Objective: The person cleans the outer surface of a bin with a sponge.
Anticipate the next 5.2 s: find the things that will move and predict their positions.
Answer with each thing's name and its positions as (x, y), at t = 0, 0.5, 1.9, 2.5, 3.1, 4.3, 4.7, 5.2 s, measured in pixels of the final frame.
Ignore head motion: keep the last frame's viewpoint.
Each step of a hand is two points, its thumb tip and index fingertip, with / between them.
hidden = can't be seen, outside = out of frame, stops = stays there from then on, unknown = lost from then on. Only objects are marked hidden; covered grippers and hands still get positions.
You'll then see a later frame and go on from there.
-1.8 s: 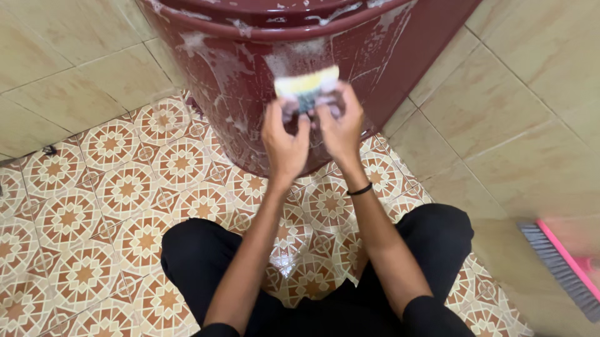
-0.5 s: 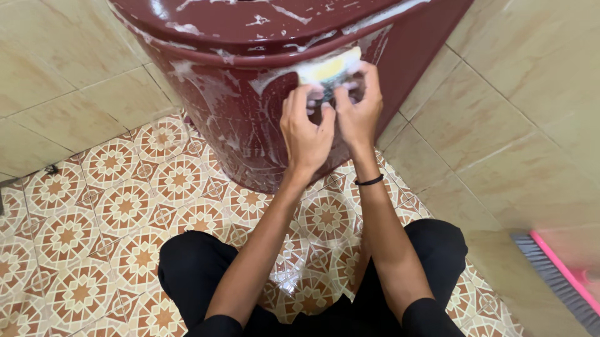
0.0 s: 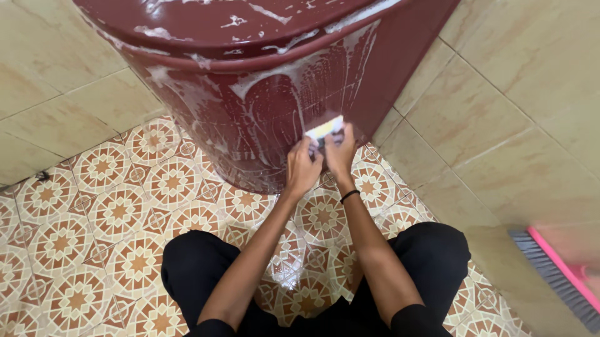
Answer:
yellow and green sponge: (324, 131) (322, 144) (349, 49) (359, 48) (365, 47) (356, 47) (357, 48) (358, 53)
left hand: (316, 153)/(315, 145) (320, 161)/(317, 153) (321, 116)/(323, 105) (315, 118)/(318, 114) (333, 115)/(332, 93) (342, 103)/(337, 88) (342, 108)/(338, 93) (353, 102)/(349, 87)
right hand: (329, 135)/(335, 127) (325, 149)/(330, 141) (331, 75)/(376, 38) (333, 70)/(381, 35) (373, 73)/(398, 50) (368, 66)/(398, 26) (364, 67)/(394, 27) (362, 71)/(389, 33)

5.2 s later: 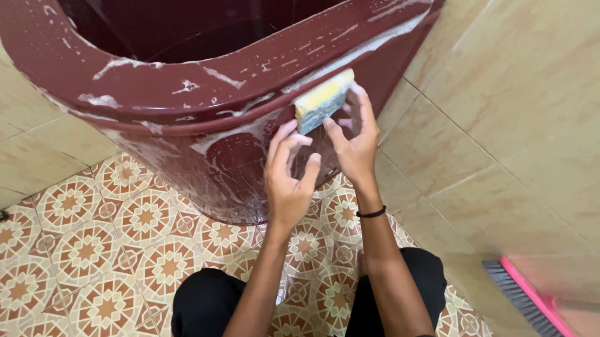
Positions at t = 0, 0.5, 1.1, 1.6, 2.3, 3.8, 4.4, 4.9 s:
yellow and green sponge: (323, 100) (322, 99) (321, 99) (285, 124) (276, 139) (216, 138) (214, 139) (222, 135)
left hand: (316, 156)/(311, 141) (322, 154)/(315, 141) (316, 170)/(310, 154) (272, 178)/(264, 161) (269, 181)/(263, 167) (239, 188)/(208, 160) (240, 188)/(200, 162) (251, 192)/(211, 163)
right hand: (327, 120)/(352, 83) (330, 121)/(352, 84) (318, 117)/(352, 82) (268, 146)/(299, 109) (268, 162)/(291, 139) (219, 187)/(216, 162) (216, 192)/(218, 163) (206, 185)/(201, 166)

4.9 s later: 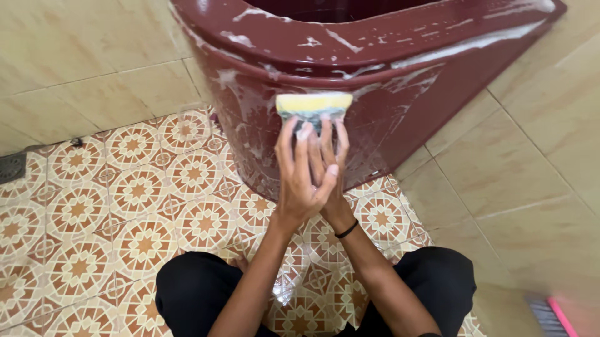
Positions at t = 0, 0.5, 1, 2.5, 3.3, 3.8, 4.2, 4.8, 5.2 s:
yellow and green sponge: (314, 109) (256, 106) (354, 114) (340, 133) (369, 121) (400, 114) (428, 93) (436, 102) (448, 92)
left hand: (331, 167)/(305, 130) (270, 139)/(242, 109) (372, 182)/(351, 133) (358, 178)/(337, 149) (382, 186)/(365, 148) (409, 183)/(398, 141) (432, 166)/(422, 122) (442, 168)/(434, 126) (451, 160)/(443, 118)
right hand: (286, 151)/(291, 133) (252, 164)/(254, 132) (346, 147)/(357, 122) (325, 164)/(336, 142) (349, 153)/(364, 131) (382, 141)/(400, 120) (408, 120)/(427, 102) (419, 123)/(444, 105) (431, 115)/(458, 93)

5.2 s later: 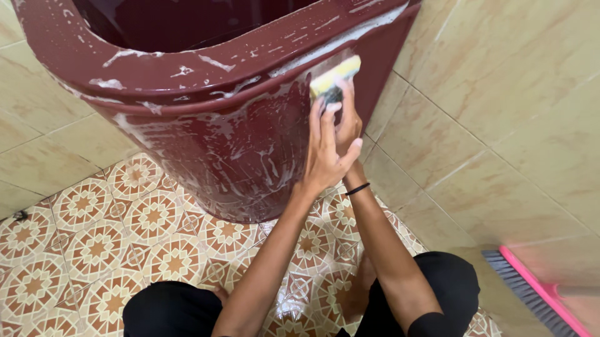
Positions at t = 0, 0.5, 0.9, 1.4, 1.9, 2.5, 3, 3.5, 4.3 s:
yellow and green sponge: (335, 79) (344, 75) (358, 67) (379, 45) (387, 52) (384, 65) (394, 40) (398, 17) (381, 40)
left hand: (358, 140)/(336, 104) (365, 136)/(339, 98) (374, 128)/(353, 91) (397, 108)/(373, 67) (403, 108)/(384, 72) (400, 115)/(381, 80) (408, 101)/(391, 62) (412, 91)/(394, 49) (399, 118)/(380, 74)
right hand: (327, 103)/(345, 78) (335, 100)/(355, 76) (350, 86)/(368, 61) (372, 68)/(387, 45) (382, 71)/(393, 51) (374, 80)/(396, 60) (382, 55)/(412, 29) (398, 42)/(417, 1) (374, 46)/(390, 32)

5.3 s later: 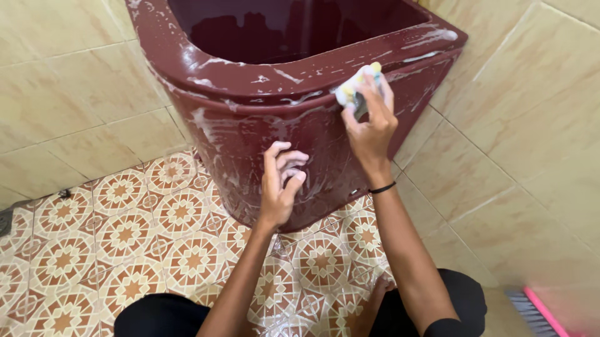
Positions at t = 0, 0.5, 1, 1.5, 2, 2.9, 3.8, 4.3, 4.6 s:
yellow and green sponge: (358, 88) (289, 117) (364, 117) (374, 143) (321, 125) (372, 157) (359, 172) (357, 145) (384, 132)
left hand: (302, 175)/(287, 145) (270, 174)/(256, 146) (267, 180)/(255, 155) (278, 181)/(275, 165) (281, 183)/(281, 171) (303, 190)/(301, 178) (310, 190)/(310, 186) (313, 190)/(313, 185) (316, 193)/(318, 189)
right hand: (351, 105)/(359, 83) (284, 137)/(284, 120) (356, 117)/(373, 106) (376, 135)/(389, 128) (310, 139)/(317, 130) (380, 147)/(385, 146) (367, 170)/(367, 166) (356, 145)/(367, 138) (387, 130)/(397, 127)

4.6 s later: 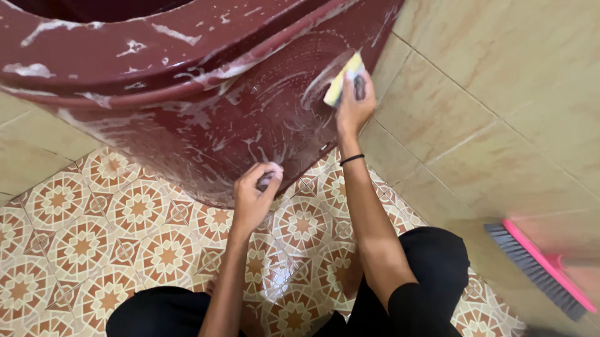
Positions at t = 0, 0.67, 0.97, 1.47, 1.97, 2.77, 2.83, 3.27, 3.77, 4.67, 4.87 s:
yellow and green sponge: (345, 81) (348, 90) (364, 59) (347, 113) (334, 124) (289, 158) (290, 159) (316, 133) (332, 116) (295, 140) (301, 131)
left hand: (278, 175)/(280, 169) (277, 172)/(279, 166) (280, 172)/(282, 167) (281, 174)/(283, 167) (283, 175)/(285, 169) (286, 174)/(288, 168) (285, 174)/(288, 169) (266, 177)/(267, 171) (257, 178)/(259, 172) (240, 173)/(228, 157) (239, 174)/(234, 163)
right hand: (348, 77)/(359, 70) (355, 80)/(361, 76) (369, 53)/(376, 48) (352, 104)/(359, 103) (340, 117)/(347, 113) (289, 157)/(297, 148) (292, 155)/(301, 148) (320, 128)/(329, 125) (335, 115)/(342, 108) (297, 148)/(297, 140) (300, 138)/(305, 125)

